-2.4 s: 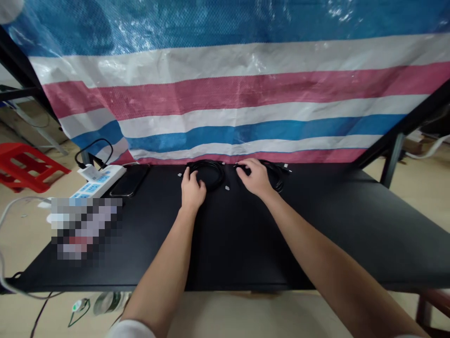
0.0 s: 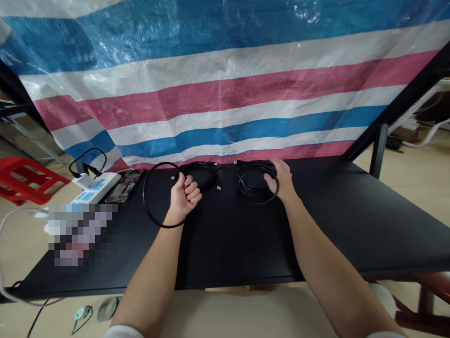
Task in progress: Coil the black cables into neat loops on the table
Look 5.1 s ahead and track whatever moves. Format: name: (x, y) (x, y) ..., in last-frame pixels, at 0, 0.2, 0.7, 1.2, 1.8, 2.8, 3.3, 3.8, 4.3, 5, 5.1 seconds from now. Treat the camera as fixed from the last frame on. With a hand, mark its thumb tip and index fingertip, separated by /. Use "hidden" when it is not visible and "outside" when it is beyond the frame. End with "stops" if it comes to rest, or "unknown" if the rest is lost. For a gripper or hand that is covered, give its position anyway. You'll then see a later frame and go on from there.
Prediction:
black cable with plugs: (224, 173) (225, 171) (230, 166) (229, 172) (230, 155) (226, 173) (228, 167) (228, 176) (220, 177) (229, 177) (229, 177)
left hand: (180, 173)/(183, 186) (180, 170)/(185, 185) (164, 168)/(171, 174) (146, 177)/(150, 181) (146, 177)/(148, 180) (179, 173)/(183, 181) (176, 166)/(181, 184) (202, 172)/(200, 195) (195, 182)/(201, 188) (202, 173)/(207, 189) (204, 175)/(208, 187)
right hand: (262, 175)/(263, 160) (265, 177)/(263, 169) (302, 161)/(302, 167) (271, 170)/(299, 161) (307, 151)/(308, 164) (253, 166)/(259, 181) (255, 167)/(264, 171) (250, 166)/(247, 181) (232, 187)/(233, 188) (250, 161)/(250, 181) (250, 162)/(249, 181)

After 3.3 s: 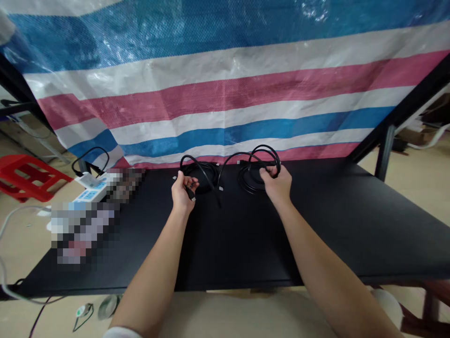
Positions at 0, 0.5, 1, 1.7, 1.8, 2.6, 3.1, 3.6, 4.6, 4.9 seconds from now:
black cable with plugs: (231, 167) (230, 177) (222, 177) (231, 178) (231, 178) (225, 185) (219, 190) (220, 189) (224, 191) (226, 191)
left hand: (179, 166)/(183, 185) (205, 173)/(202, 196) (197, 182)/(203, 188) (204, 174)/(210, 190) (207, 175)/(211, 188) (211, 186)/(209, 179) (149, 178)/(131, 178) (194, 174)/(190, 169) (209, 182)/(209, 174) (210, 185)/(212, 174)
right hand: (258, 168)/(268, 172) (254, 168)/(251, 182) (236, 189)/(236, 189) (254, 162)/(253, 182) (253, 163)/(252, 183) (227, 178)/(234, 185) (227, 182)/(235, 190) (228, 181)/(234, 188) (231, 183)/(231, 176) (234, 182)/(233, 181)

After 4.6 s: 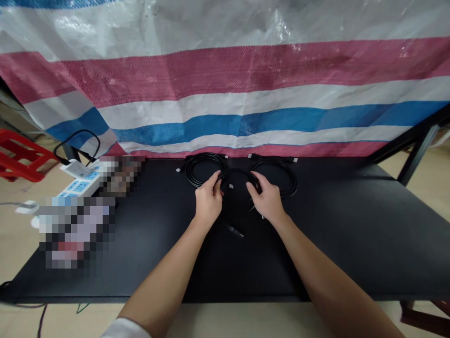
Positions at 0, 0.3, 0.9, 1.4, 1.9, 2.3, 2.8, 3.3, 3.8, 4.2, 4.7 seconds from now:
black cable with plugs: (238, 192) (241, 192) (241, 197) (242, 190) (239, 189) (234, 192) (237, 193) (240, 196) (243, 201) (241, 198) (240, 198)
left hand: (221, 182)/(221, 171) (222, 185)/(226, 172) (220, 185)/(226, 178) (224, 192)/(224, 176) (217, 189)/(220, 172) (211, 187)/(214, 173) (213, 193)/(221, 176) (214, 187)/(218, 167) (217, 190)/(222, 172) (215, 188)/(219, 174) (217, 186)/(219, 176)
right hand: (247, 183)/(246, 175) (249, 182)/(247, 180) (247, 187)/(255, 196) (254, 182)/(251, 185) (254, 186)/(251, 178) (245, 189)/(250, 192) (245, 185)/(249, 185) (259, 201)/(262, 193) (243, 188)/(249, 187) (240, 179)/(244, 189) (237, 180)/(247, 187)

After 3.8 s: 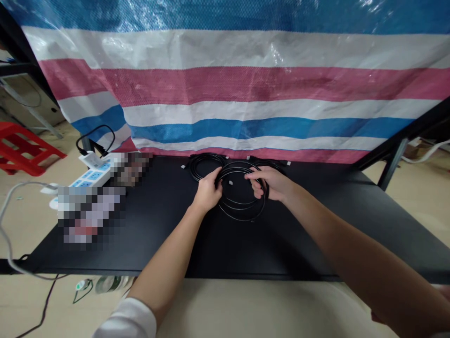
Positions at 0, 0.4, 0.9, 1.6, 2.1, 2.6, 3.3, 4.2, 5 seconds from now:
black cable with plugs: (241, 191) (239, 189) (239, 189) (233, 187) (233, 183) (222, 180) (204, 166) (208, 166) (214, 164)
left hand: (219, 182)/(224, 167) (218, 181)/(221, 169) (219, 179)/(221, 171) (215, 180)/(218, 176) (225, 183)/(215, 183) (212, 177)/(200, 180) (194, 170)/(186, 159) (213, 180)/(220, 176) (210, 172)/(199, 162)
right hand: (242, 178)/(247, 178) (240, 172)/(243, 179) (237, 173)/(245, 177) (232, 169)/(236, 173) (238, 174)/(241, 177) (234, 177)/(237, 183) (214, 160)/(214, 163) (218, 157)/(212, 152) (243, 177)/(240, 167)

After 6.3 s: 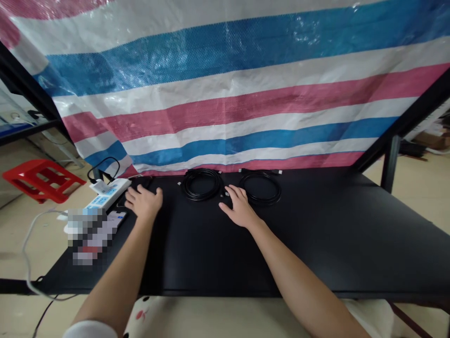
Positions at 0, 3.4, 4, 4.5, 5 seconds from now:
left hand: (158, 188)/(139, 187) (142, 196)/(130, 191) unknown

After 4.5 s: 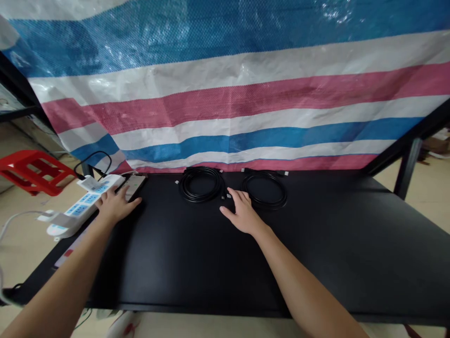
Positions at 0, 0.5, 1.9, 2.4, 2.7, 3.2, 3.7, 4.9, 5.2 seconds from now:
left hand: (140, 194)/(130, 187) (183, 181)/(181, 184) (221, 196)/(216, 189) (217, 196)/(215, 192) (212, 195)/(215, 194) (211, 197)/(215, 194) (211, 197)/(210, 192) (212, 202)/(213, 194) (213, 201)/(210, 191)
right hand: (220, 207)/(223, 188) (222, 206)/(223, 187) (243, 195)/(247, 192) (246, 195)/(245, 194) (245, 195)/(245, 196) (242, 194)/(243, 197) (240, 194)/(244, 196) (238, 199)/(238, 199) (234, 204)/(233, 199)

